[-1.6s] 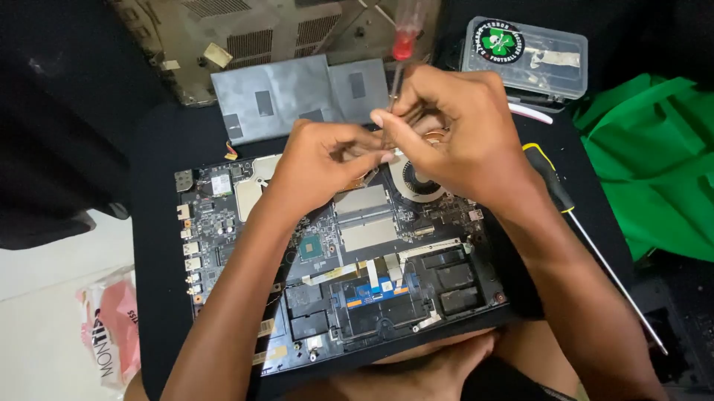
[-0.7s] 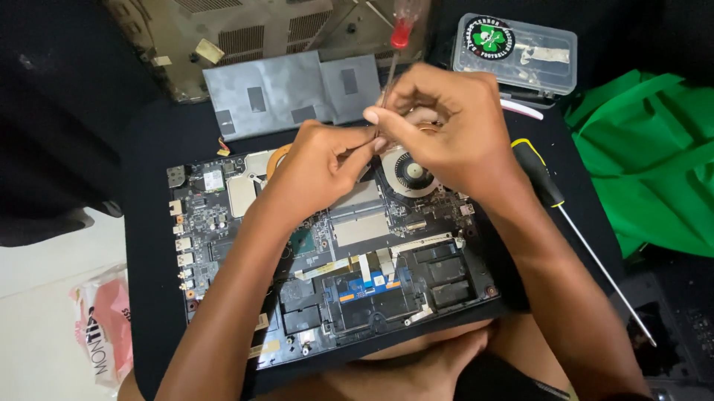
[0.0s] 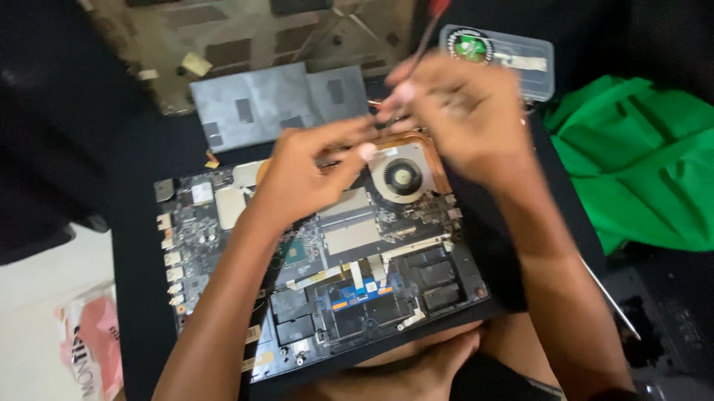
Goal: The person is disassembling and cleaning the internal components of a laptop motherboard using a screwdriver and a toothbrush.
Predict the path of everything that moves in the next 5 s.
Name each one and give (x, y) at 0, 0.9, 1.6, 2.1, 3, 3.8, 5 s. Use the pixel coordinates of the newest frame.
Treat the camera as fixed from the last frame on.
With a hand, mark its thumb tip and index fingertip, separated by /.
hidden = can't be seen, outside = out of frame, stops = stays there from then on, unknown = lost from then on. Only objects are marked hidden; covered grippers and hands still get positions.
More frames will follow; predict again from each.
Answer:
long screwdriver with clear red handle: (418, 58) (585, 57) (519, 81) (525, 77) (534, 77) (560, 72) (565, 74)
left hand: (370, 151)/(373, 118) (368, 150)/(371, 134) (396, 161)/(412, 147) (392, 156)/(406, 157) (389, 148)/(398, 160) (388, 154)/(390, 164) (381, 154)/(394, 162)
right hand: (396, 91)/(395, 101) (559, 63)/(581, 65) (505, 84)/(519, 80) (513, 82)/(525, 78) (517, 78)/(533, 76) (513, 87)/(538, 77) (519, 85)/(542, 81)

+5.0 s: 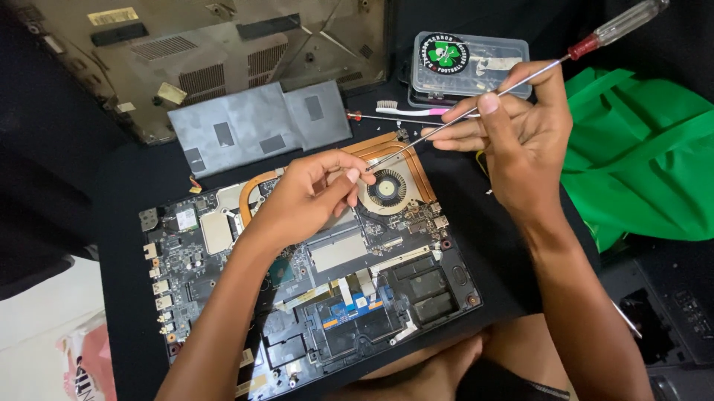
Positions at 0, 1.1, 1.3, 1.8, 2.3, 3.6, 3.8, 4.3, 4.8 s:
long screwdriver with clear red handle: (524, 81) (280, 88) (274, 94) (269, 103) (274, 105) (392, 81) (392, 83) (393, 83) (402, 84)
left hand: (356, 170)/(370, 176) (297, 197)/(300, 197) (295, 197)/(293, 198) (295, 199)/(292, 200) (295, 201)/(291, 200) (270, 195)/(298, 190) (272, 195)/(295, 198) (278, 196)/(289, 205) (277, 196)/(284, 201)
right hand: (481, 95)/(504, 89) (261, 139)/(281, 129) (256, 144)/(271, 134) (254, 149)/(268, 140) (256, 152)/(270, 142) (372, 89)/(386, 87) (372, 91)/(386, 88) (371, 92)/(386, 89) (362, 105)/(382, 99)

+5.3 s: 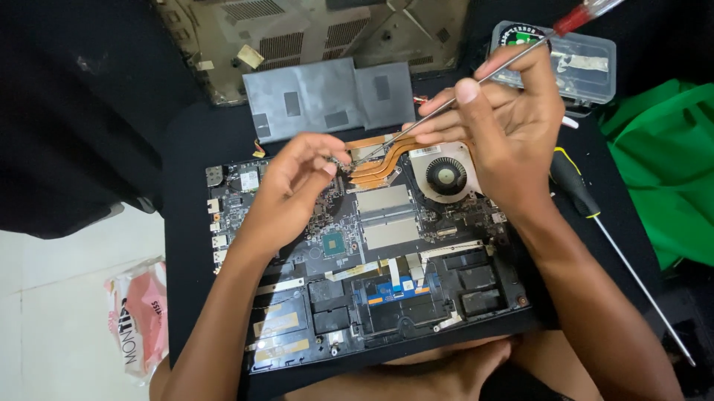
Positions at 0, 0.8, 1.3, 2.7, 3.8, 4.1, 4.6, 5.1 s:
long screwdriver with clear red handle: (508, 63) (403, 95) (397, 96) (330, 95) (343, 101) (338, 95) (349, 102) (345, 106)
left hand: (329, 164)/(346, 152) (357, 176)/(363, 173) (355, 178)/(363, 174) (343, 181)/(349, 182) (351, 186)/(357, 179) (338, 182)/(342, 192) (344, 178)/(346, 191) (352, 178)/(348, 181)
right hand: (461, 83)/(481, 76) (374, 128)/(372, 92) (368, 129)/(367, 96) (320, 132)/(329, 124) (330, 146)/(351, 151) (336, 154)/(317, 129) (327, 155)/(344, 151) (325, 153)/(351, 162)

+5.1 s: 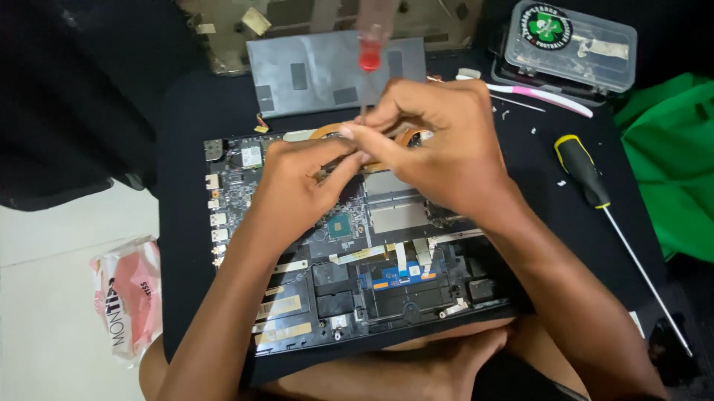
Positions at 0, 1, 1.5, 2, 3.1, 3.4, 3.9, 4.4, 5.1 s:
long screwdriver with clear red handle: (368, 76) (516, 41) (629, 24) (642, 23) (621, 17) (618, 22) (624, 22) (634, 21) (637, 21)
left hand: (365, 157)/(361, 160) (272, 157)/(262, 117) unknown
right hand: (343, 127)/(371, 138) outside outside outside (614, 14)/(610, 17) (610, 21)/(608, 19) (615, 19)/(613, 21) (625, 20)/(621, 20) (619, 22)/(613, 24)

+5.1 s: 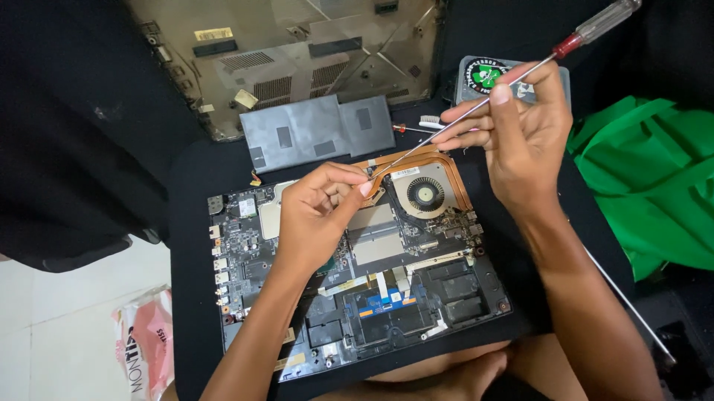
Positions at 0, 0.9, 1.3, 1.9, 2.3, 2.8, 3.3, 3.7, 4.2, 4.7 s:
long screwdriver with clear red handle: (512, 84) (436, 92) (325, 87) (316, 94) (320, 94) (311, 101) (304, 103) (313, 103) (307, 114) (311, 109)
left hand: (366, 186)/(366, 187) (325, 173)/(333, 159) (326, 178)/(335, 178) (327, 176)/(333, 180) (327, 176)/(333, 180) (326, 177)/(333, 182) (323, 182)/(334, 184) (327, 181)/(337, 173) (332, 182)/(336, 172) (322, 177)/(338, 177)
right hand: (497, 86)/(498, 85) (413, 114)/(413, 107) (317, 110)/(318, 105) (310, 118)/(311, 113) (312, 117)/(314, 116) (306, 126)/(312, 123) (311, 129)/(311, 133) (307, 130)/(327, 131) (297, 139)/(323, 145) (307, 114)/(278, 76)

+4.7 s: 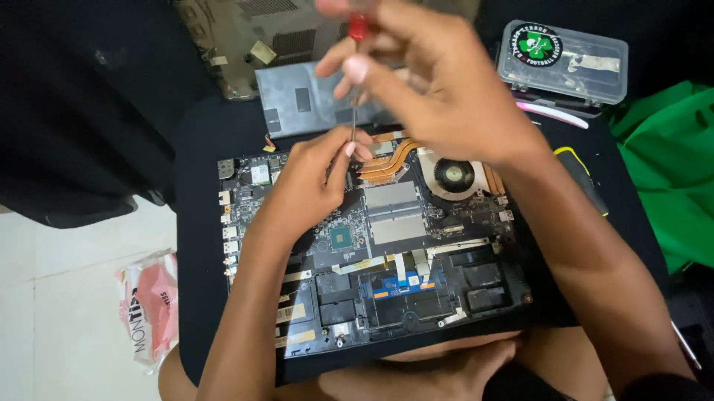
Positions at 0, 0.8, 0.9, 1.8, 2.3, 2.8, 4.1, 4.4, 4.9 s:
long screwdriver with clear red handle: (357, 58) (356, 57) (360, 65) (362, 81) (342, 70) (360, 80) (344, 77) (347, 77) (368, 63)
left hand: (351, 145)/(368, 146) (353, 142)/(363, 149) (353, 143)/(365, 151) (355, 145)/(378, 118) (353, 139)/(367, 113) (366, 144)/(367, 110) (353, 136)/(375, 130) (354, 138)/(376, 130) (358, 139)/(372, 117)
right hand: (353, 64)/(322, 13) (370, 31)/(345, 19) (368, 32)/(362, 35) (355, 62)/(334, 26) (357, 50)/outside (356, 53)/(368, 11) (354, 38)/outside (349, 37)/(336, 28) (368, 25)/outside

